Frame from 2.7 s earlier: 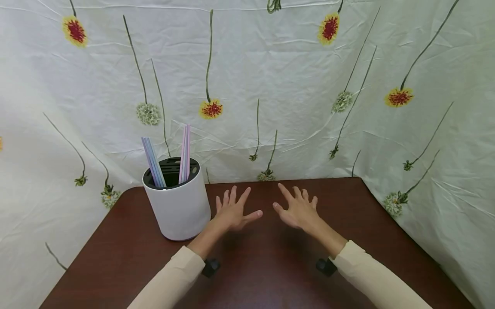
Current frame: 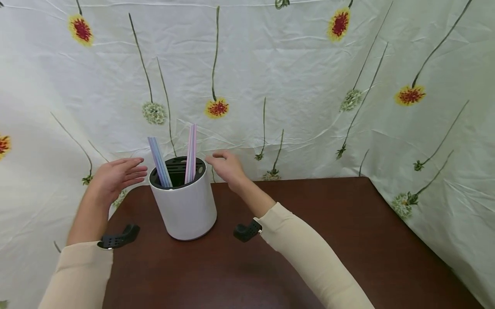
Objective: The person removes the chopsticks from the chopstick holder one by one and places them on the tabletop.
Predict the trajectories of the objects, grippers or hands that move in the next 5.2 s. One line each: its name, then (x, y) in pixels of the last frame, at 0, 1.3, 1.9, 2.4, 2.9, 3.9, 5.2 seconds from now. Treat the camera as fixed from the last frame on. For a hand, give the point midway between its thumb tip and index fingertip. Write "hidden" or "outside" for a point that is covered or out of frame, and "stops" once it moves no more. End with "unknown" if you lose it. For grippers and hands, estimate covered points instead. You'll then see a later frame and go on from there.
white chopstick holder: (184, 202) (184, 201) (186, 201) (199, 201) (222, 200) (260, 197) (265, 197)
left hand: (133, 158) (151, 168) (149, 170) (162, 170) (189, 169) (228, 167) (234, 163)
right hand: (200, 156) (193, 169) (196, 170) (210, 170) (235, 168) (275, 167) (280, 168)

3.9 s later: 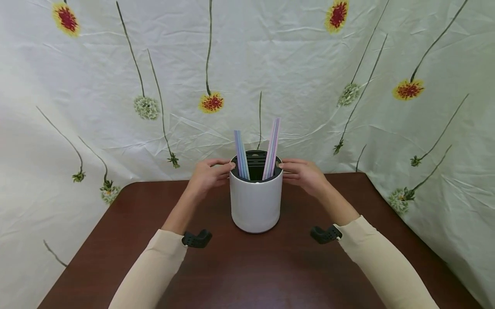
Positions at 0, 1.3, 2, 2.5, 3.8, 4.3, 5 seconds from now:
pink chopstick: (275, 149) (275, 149) (275, 149) (275, 149) (280, 151) (280, 149) (284, 139)
right hand: (271, 163) (276, 164) (276, 159) (277, 147) (270, 156) (270, 155) (274, 137)

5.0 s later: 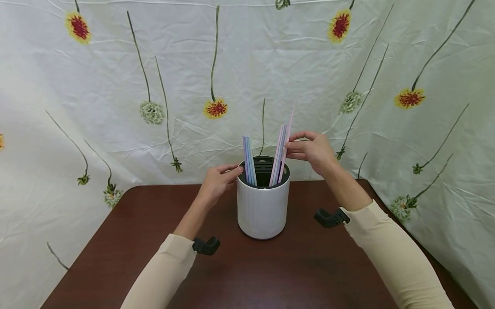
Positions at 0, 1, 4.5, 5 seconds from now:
pink chopstick: (287, 144) (324, 135) hidden hidden
right hand: (277, 143) (315, 127) unknown

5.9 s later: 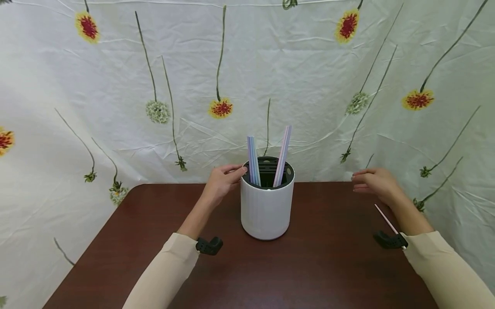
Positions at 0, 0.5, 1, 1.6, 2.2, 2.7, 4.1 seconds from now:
right hand: (341, 176) (316, 165) (298, 160) (281, 157) (275, 160) (274, 160) (278, 152)

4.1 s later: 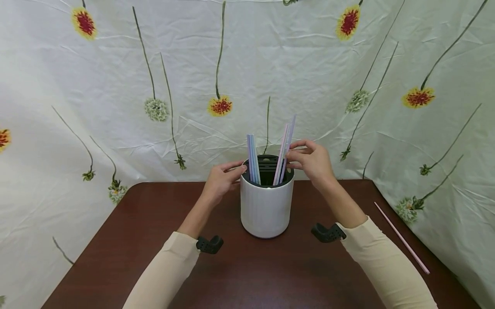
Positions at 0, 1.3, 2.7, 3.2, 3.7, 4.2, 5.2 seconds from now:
purple chopstick: (288, 149) (331, 142) (386, 194) (392, 213) (392, 219) (392, 225) (395, 231)
right hand: (278, 150) (324, 131) (370, 181) (379, 199) unknown

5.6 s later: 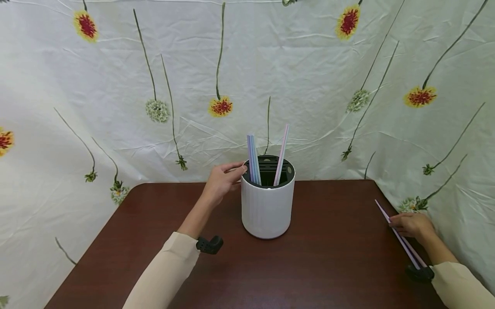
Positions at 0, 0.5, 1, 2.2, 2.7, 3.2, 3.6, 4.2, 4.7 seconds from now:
right hand: (380, 220) (381, 219) (375, 207) (308, 159) (287, 154) (275, 155) (273, 156) (272, 158) (277, 150)

